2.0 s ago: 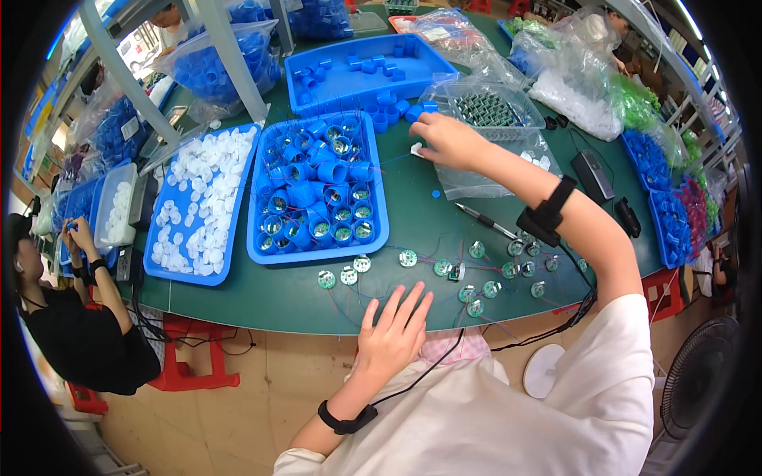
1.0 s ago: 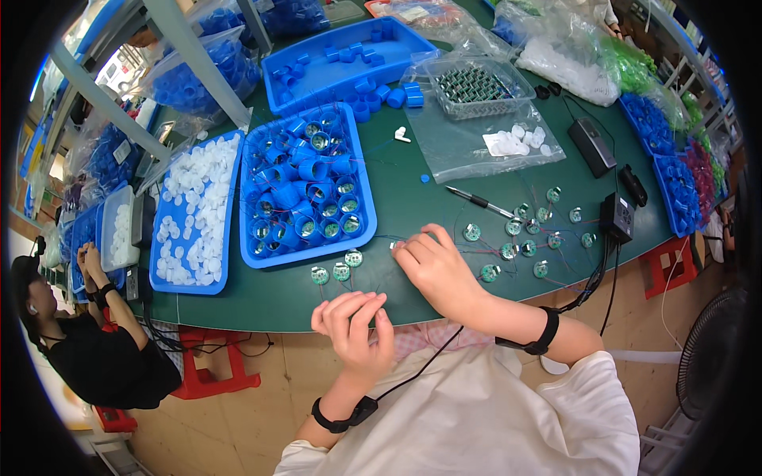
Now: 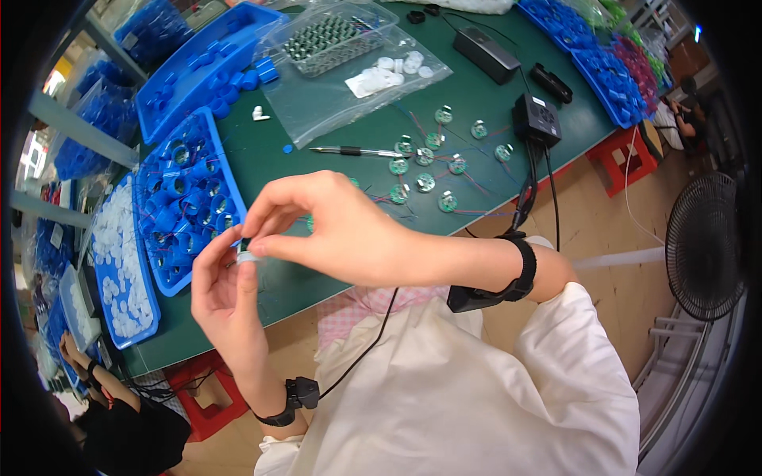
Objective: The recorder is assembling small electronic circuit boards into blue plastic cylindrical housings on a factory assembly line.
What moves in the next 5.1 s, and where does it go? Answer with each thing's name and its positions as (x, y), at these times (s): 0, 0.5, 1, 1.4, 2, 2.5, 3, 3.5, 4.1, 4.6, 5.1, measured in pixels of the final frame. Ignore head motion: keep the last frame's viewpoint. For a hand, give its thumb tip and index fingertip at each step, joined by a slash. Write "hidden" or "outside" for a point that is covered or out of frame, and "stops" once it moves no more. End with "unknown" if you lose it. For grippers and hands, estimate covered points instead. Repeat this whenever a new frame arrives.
blue plastic tray: (202, 69) (202, 69) (202, 69) (202, 69) (202, 69) (202, 69) (202, 69) (202, 69) (213, 62) (171, 52) (170, 32)
round wired circuit board: (245, 251) (254, 318) (273, 396) (298, 457) (337, 388) (364, 345) (433, 261) (460, 253) (490, 245) (483, 248) (473, 253)
left hand: (245, 263)/(229, 235) (296, 425)/(279, 402) (366, 400)/(345, 385) (304, 416)/(276, 402) (344, 397)/(319, 385) (334, 368)/(338, 346) (240, 90)/(235, 75) (269, 76)/(266, 64) (170, 122)/(165, 127) (110, 104)/(107, 97) (102, 93)/(98, 86)
right hand: (261, 250)/(255, 235) outside/(364, 473) (448, 469)/(447, 456) outside (359, 414)/(346, 381) (373, 345)/(358, 331) (456, 259)/(437, 255) (485, 250)/(470, 248) (511, 246)/(501, 243) (506, 249)/(497, 246) (495, 255)/(486, 250)

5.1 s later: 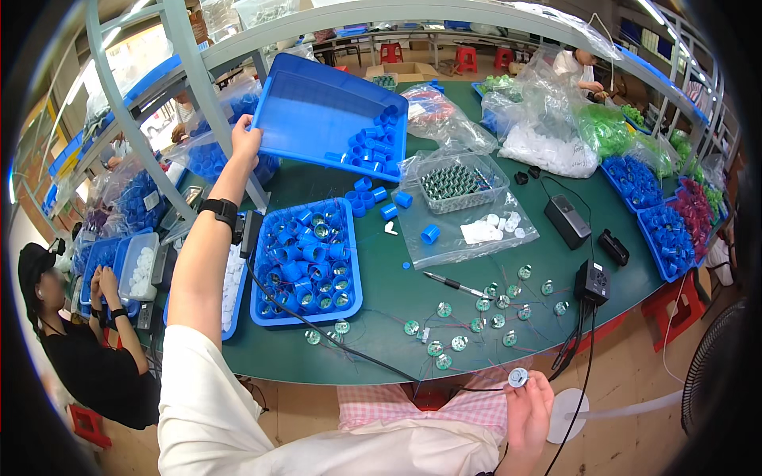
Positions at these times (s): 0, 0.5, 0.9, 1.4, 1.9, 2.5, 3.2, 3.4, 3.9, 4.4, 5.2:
blue plastic tray: (331, 117) (333, 115) (334, 116) (334, 120) (336, 123) (347, 123) (330, 125) (350, 144) (342, 151) (347, 160) (337, 165)
round wired circuit board: (518, 377) (511, 378) (507, 379) (499, 380) (494, 380) (486, 372) (494, 370) (494, 370) (491, 369) (500, 370) (515, 380)
left hand: (260, 131)/(259, 123) (259, 130)/(257, 122) (256, 142)/(253, 132) (249, 149)/(248, 150) (254, 164)/(254, 164) (275, 164)/(275, 162) (276, 156)/(271, 146) (296, 159)/(293, 155) (284, 177)/(286, 174) (294, 169)/(291, 159) (431, 191)/(428, 179)
right hand: (533, 379)/(528, 375) (528, 379)/(522, 374) (524, 380)/(519, 376) (515, 381)/(511, 377) (510, 382)/(505, 377) (501, 374)/(496, 368) (506, 373)/(502, 367) (508, 371)/(503, 368) (506, 371)/(503, 366) (513, 374)/(509, 368) (528, 384)/(525, 378)

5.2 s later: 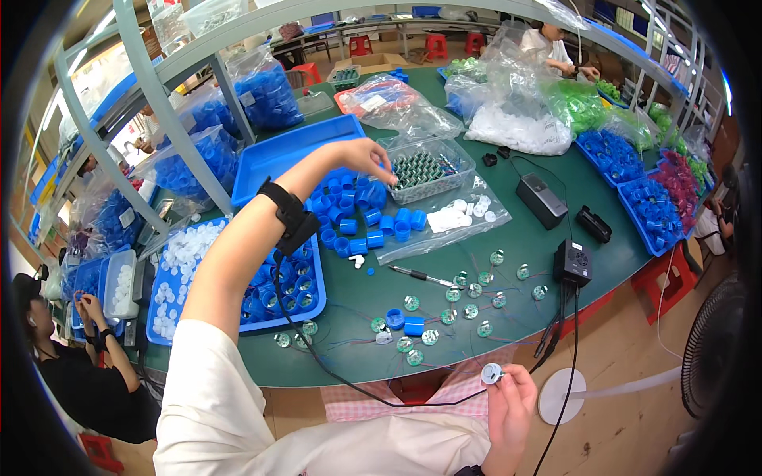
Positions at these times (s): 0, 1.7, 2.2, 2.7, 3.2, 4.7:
round wired circuit board: (491, 374) (393, 387) (359, 414) (408, 390) (402, 407) hidden
blue cylindrical housing: hidden (368, 393) (336, 374) (323, 370) (349, 406) (411, 429)
left hand: (390, 181)/(387, 169) (374, 403)/(372, 377) (337, 378)/(339, 354) (325, 376)/(324, 346) (317, 405)/(358, 385) (410, 433)/(377, 408)
right hand: (505, 377)/(502, 370) (401, 401)/(402, 389) (371, 423)/(367, 409) (419, 395)/(414, 385) (407, 417)/(407, 402) (410, 423)/(382, 413)

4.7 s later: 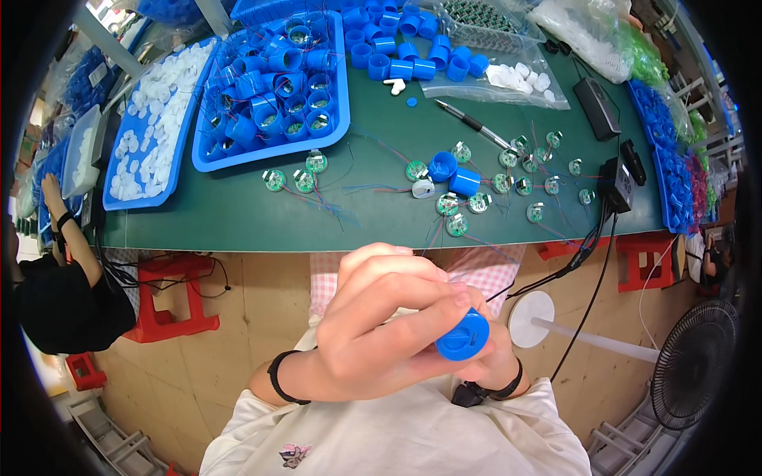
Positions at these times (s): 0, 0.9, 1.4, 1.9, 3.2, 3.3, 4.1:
blue cylindrical housing: (462, 336) (452, 357) (460, 351) (442, 340) hidden hidden hidden
left hand: (473, 344)/(464, 307) (470, 391)/(460, 314) (475, 371)/(464, 311) (446, 335)/(440, 308) (256, 22)/(244, 2) (259, 27)/(249, 5) (271, 190)/(259, 177)
right hand: (482, 330)/(438, 310) (413, 339)/(401, 335) (410, 335)/(402, 330) (464, 345)/(427, 315) (539, 294)/(521, 303) (538, 293)/(520, 300) (500, 266)/(481, 270)

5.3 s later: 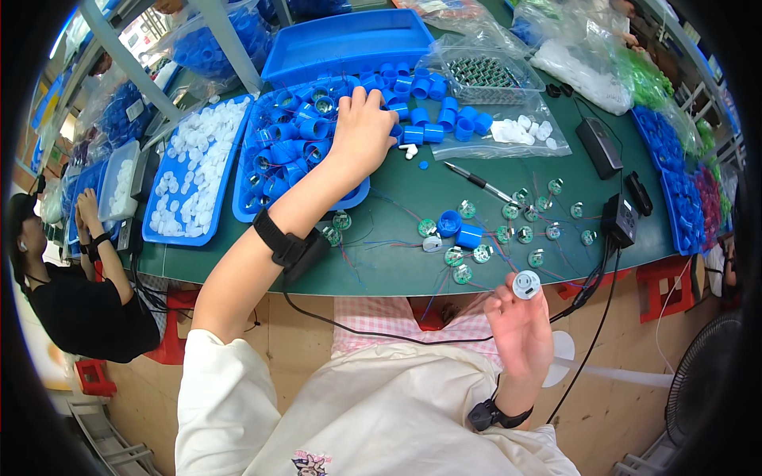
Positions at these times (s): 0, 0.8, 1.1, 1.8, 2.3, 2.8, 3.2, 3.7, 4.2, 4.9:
round wired circuit board: (525, 284) (457, 295) (449, 309) hidden hidden hidden hidden hidden hidden hidden
blue cylindrical housing: (395, 133) (424, 301) (422, 317) (450, 370) (444, 365) (445, 377) (450, 393) (463, 389) (440, 379) (433, 389)
left hand: (387, 140)/(391, 123) (433, 321)/(435, 288) (430, 333)/(440, 314) (439, 377)/(466, 344) (454, 372)/(462, 340) (452, 375)/(468, 348) (449, 403)/(475, 359) (449, 390)/(471, 347) (451, 384)/(447, 343) (446, 406)/(430, 351)
right hand: (541, 293)/(529, 280) (461, 309)/(471, 286) (448, 321)/(443, 305) (458, 352)/(438, 342) (469, 348)/(428, 334) (472, 372)/(436, 354) (460, 366)/(439, 372) (421, 343)/(412, 340) (458, 372)/(427, 350) (446, 361)/(426, 366)

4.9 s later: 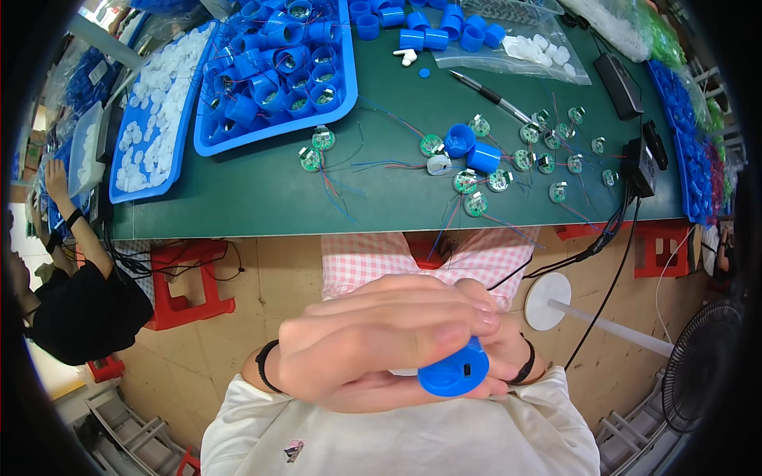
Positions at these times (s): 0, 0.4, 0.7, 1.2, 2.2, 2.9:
blue cylindrical housing: (454, 368) (459, 359) (450, 348) (445, 345) (432, 347) (327, 161)
left hand: (469, 388)/(459, 327) (473, 368)/(468, 315) (465, 358)/(457, 306) (453, 353)/(445, 307) (441, 371)/(437, 305) (343, 194)/(333, 137)
right hand: (467, 325)/(442, 333) (404, 347)/(428, 349) (420, 339)/(432, 343) (463, 351)/(424, 322) (458, 346)/(422, 321) (473, 256)/(441, 222)

